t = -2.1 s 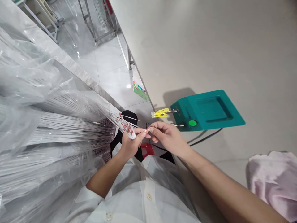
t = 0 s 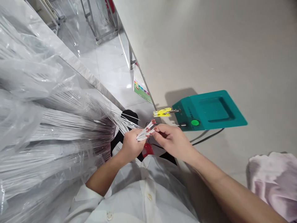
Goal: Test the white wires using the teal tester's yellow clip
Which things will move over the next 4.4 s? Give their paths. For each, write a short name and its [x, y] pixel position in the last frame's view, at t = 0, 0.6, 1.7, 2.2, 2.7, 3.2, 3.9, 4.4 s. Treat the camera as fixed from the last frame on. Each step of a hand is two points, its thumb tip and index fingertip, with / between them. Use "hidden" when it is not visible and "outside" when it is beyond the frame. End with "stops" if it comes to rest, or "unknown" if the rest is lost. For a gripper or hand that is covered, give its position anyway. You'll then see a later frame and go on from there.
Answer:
bundle of white wires with red tips: [143, 134] [139, 130] [143, 117] [143, 118] [136, 121] [130, 128] [139, 129] [136, 127]
left hand: [147, 135]/[148, 136] [149, 134]/[150, 134] [157, 120]/[153, 110] [155, 119]/[153, 111] [152, 122]/[146, 116] [146, 133]/[148, 134] [151, 136]/[151, 123] [151, 131]/[153, 126]
right hand: [151, 132]/[152, 138] [153, 131]/[149, 133] [168, 112]/[171, 117] [165, 117]/[162, 105] [161, 118]/[159, 108] [148, 133]/[146, 128] [148, 134]/[145, 132] [152, 129]/[151, 132]

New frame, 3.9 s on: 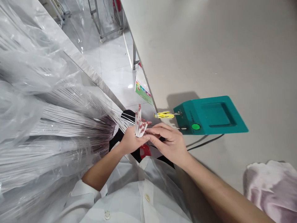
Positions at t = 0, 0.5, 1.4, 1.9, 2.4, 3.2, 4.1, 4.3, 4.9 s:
bundle of white wires with red tips: [140, 129] [136, 128] [143, 129] [136, 129] [132, 128] [136, 130] [138, 134] [133, 131] [141, 134]
left hand: [150, 137]/[151, 124] [151, 132]/[153, 127] [152, 131]/[153, 131] [149, 130]/[151, 133] [148, 135]/[147, 142] [150, 133]/[152, 137] [149, 134]/[149, 139] [146, 130]/[146, 136] [147, 138]/[148, 139]
right hand: [148, 135]/[145, 133] [153, 130]/[151, 133] [154, 128]/[152, 129] [157, 125]/[153, 126] [150, 137]/[149, 137] [150, 128]/[148, 128] [155, 136]/[150, 134] [157, 137]/[151, 137] [154, 133]/[152, 138]

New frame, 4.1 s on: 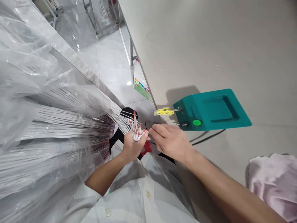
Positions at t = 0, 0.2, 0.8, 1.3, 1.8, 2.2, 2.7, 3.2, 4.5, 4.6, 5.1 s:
bundle of white wires with red tips: [136, 133] [131, 129] [140, 132] [133, 124] [136, 114] [140, 115] [140, 116] [131, 121] [124, 122] [120, 121] [135, 126]
left hand: [148, 132]/[148, 136] [144, 128]/[146, 134] [146, 136]/[148, 137] [145, 124]/[143, 114] [151, 114]/[149, 107] [155, 116]/[152, 108] [154, 118]/[151, 110] [146, 121]/[145, 121] [135, 118]/[140, 117] [133, 117]/[138, 116] [148, 127]/[148, 128]
right hand: [155, 134]/[150, 132] [156, 135]/[150, 135] [153, 131]/[152, 136] [165, 121]/[161, 116] [170, 112]/[168, 112] [170, 110]/[172, 117] [162, 116]/[161, 104] [159, 123]/[153, 121] [153, 124]/[151, 128] [151, 125]/[149, 127] [153, 125]/[148, 124]

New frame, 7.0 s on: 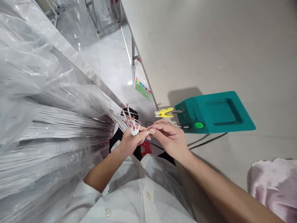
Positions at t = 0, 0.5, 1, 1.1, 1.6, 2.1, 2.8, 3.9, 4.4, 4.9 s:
bundle of white wires with red tips: [133, 128] [130, 127] [133, 129] [134, 130] [131, 128] [137, 131] [131, 133] [133, 133] [127, 130] [134, 128]
left hand: [149, 131]/[149, 137] [145, 127]/[145, 130] [148, 130]/[150, 135] [149, 130]/[150, 135] [145, 127]/[146, 130] [150, 131]/[150, 137] [145, 132]/[146, 137] [145, 136]/[144, 134] [143, 131]/[140, 128] [146, 130]/[146, 118]
right hand: [150, 130]/[149, 130] [152, 130]/[150, 133] [151, 128]/[150, 132] [152, 128]/[151, 133] [156, 125]/[152, 122] [151, 132]/[148, 131] [149, 130]/[148, 128] [152, 136]/[147, 138] [150, 130]/[146, 123] [161, 130]/[158, 129]

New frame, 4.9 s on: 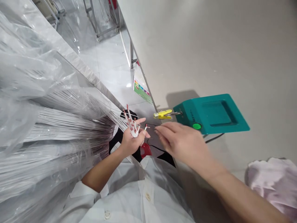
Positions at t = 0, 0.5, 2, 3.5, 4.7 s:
bundle of white wires with red tips: [134, 129] [136, 118] [129, 127] [137, 133] [139, 132]
left hand: [146, 131]/[145, 120] [152, 119]/[152, 110] [145, 128]/[144, 127] [153, 135]/[156, 141] [151, 129]/[155, 127]
right hand: [161, 132]/[158, 131] [168, 115]/[168, 120] [159, 128]/[153, 125] [154, 133]/[155, 135] [152, 134]/[147, 133]

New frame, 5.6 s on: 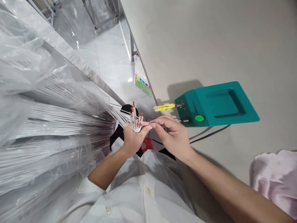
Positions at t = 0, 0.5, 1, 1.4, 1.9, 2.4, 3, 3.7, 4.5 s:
bundle of white wires with red tips: [136, 125] [133, 126] [132, 125] [133, 126] [131, 126] [132, 125] [132, 125] [142, 128] [142, 127]
left hand: [151, 125]/[152, 125] [149, 125]/[150, 125] [150, 126]/[150, 126] [150, 127]/[150, 129] [148, 130]/[149, 135] [148, 127]/[150, 131] [147, 123]/[148, 127] [149, 131]/[151, 131] [151, 131]/[152, 133]
right hand: [153, 124]/[151, 126] [154, 124]/[153, 127] [153, 124]/[152, 126] [155, 124]/[152, 117] [150, 129]/[149, 131] [152, 126]/[150, 126] [156, 130]/[150, 129] [154, 127]/[153, 130] [155, 129]/[154, 131]

